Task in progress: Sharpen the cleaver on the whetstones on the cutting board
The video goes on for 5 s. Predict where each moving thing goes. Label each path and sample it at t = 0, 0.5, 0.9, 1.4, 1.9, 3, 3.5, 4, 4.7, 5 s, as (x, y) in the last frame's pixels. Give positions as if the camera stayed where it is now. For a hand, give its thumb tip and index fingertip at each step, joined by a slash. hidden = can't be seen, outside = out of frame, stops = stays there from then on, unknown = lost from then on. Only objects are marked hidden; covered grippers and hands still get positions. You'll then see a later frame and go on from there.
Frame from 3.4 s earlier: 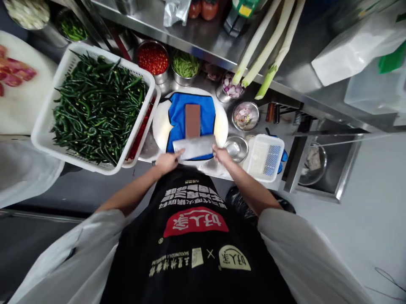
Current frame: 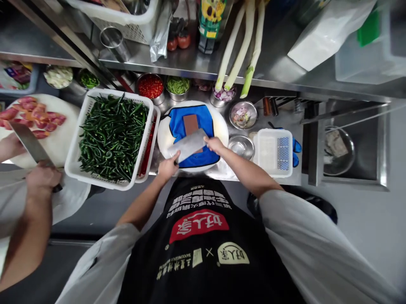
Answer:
steel cleaver with black handle: (188, 146) (187, 136) (187, 138) (188, 133) (191, 153) (195, 136) (195, 139) (197, 134) (204, 157) (202, 152)
left hand: (177, 165)/(177, 153) (175, 158)/(177, 146) (175, 161)/(177, 148) (174, 160)/(176, 147) (179, 170)/(180, 156) (203, 157)/(202, 159) (190, 148)/(184, 136) (191, 147)/(186, 135) (198, 162)/(193, 149) (197, 159)/(192, 146)
right hand: (204, 138)/(207, 146) (204, 132)/(207, 141) (205, 135)/(207, 144) (204, 133)/(206, 142) (206, 141)/(209, 149) (210, 158)/(212, 155) (214, 150)/(210, 140) (213, 149)/(211, 138) (221, 162)/(216, 152) (220, 161)/(215, 149)

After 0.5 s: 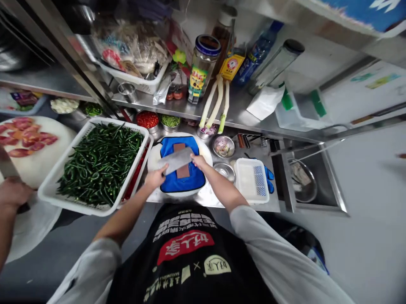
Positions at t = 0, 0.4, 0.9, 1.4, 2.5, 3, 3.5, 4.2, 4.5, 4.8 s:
steel cleaver with black handle: (176, 160) (176, 163) (178, 158) (180, 177) (184, 162) (184, 164) (186, 160) (192, 181) (190, 177) (187, 157)
left hand: (163, 182)/(167, 170) (163, 184)/(166, 172) (163, 183)/(166, 171) (166, 194)/(169, 180) (190, 180)/(189, 183) (179, 172)/(174, 161) (180, 171)/(176, 160) (185, 186)/(181, 174) (184, 183)/(181, 171) (183, 171)/(179, 160)
right hand: (192, 158)/(195, 166) (193, 161)/(195, 169) (192, 159)/(194, 167) (194, 167)/(196, 174) (197, 182)/(199, 180) (201, 174)/(197, 166) (200, 174)/(198, 164) (207, 187)/(203, 177) (206, 186)/(202, 174) (203, 176)/(200, 164)

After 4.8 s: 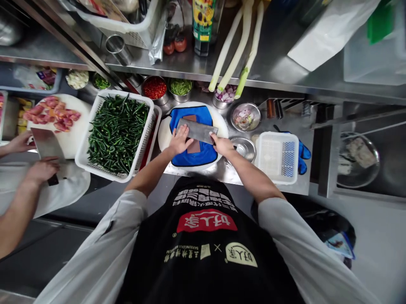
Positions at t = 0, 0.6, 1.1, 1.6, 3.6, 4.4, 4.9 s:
steel cleaver with black handle: (198, 132) (203, 163) (202, 153) (198, 141) (207, 149) (204, 156) (205, 155)
left hand: (193, 147)/(189, 136) (196, 164)/(193, 151) (196, 160)/(193, 148) (193, 152)/(190, 141) (192, 139)/(197, 141) (188, 154)/(196, 149) (190, 153)/(197, 148)
right hand: (216, 152)/(213, 140) (220, 167)/(216, 156) (219, 164)/(215, 153) (217, 157)/(213, 145) (219, 172)/(223, 173) (218, 179)/(222, 178) (218, 178)/(223, 177)

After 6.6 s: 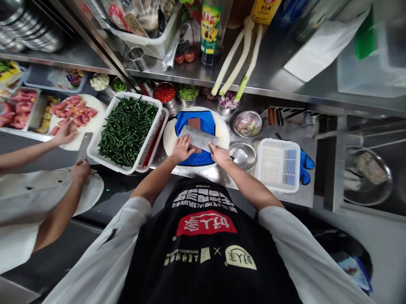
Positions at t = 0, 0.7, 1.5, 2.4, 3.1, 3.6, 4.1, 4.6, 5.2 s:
steel cleaver with black handle: (199, 139) (203, 153) (198, 138) (197, 146) (199, 141) (198, 137) (197, 135) (198, 138) (202, 159)
left hand: (194, 150)/(190, 139) (195, 164)/(194, 152) (191, 150)/(189, 139) (191, 158)/(190, 148) (193, 153)/(191, 144) (191, 150)/(190, 141) (191, 150)/(189, 138) (192, 151)/(191, 140) (194, 168)/(194, 156)
right hand: (212, 153)/(210, 142) (216, 166)/(214, 155) (213, 149)/(209, 138) (213, 158)/(211, 148) (214, 153)/(211, 144) (212, 151)/(210, 141) (213, 149)/(211, 139) (214, 152)/(211, 141) (216, 167)/(214, 157)

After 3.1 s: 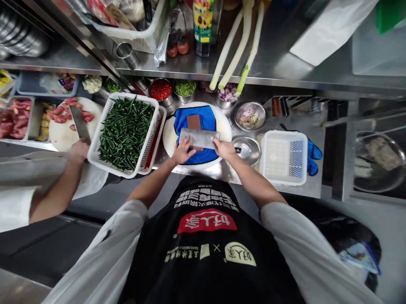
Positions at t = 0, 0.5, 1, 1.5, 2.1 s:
steel cleaver with black handle: (200, 139) (199, 135) (198, 133) (199, 135) (204, 157)
left hand: (195, 152)/(193, 141) (193, 149)/(191, 139) (193, 149)/(190, 136) (194, 150)/(192, 138) (197, 167)/(196, 154)
right hand: (216, 150)/(213, 140) (215, 148)/(212, 138) (215, 145)/(212, 135) (216, 148)/(213, 137) (219, 163)/(216, 153)

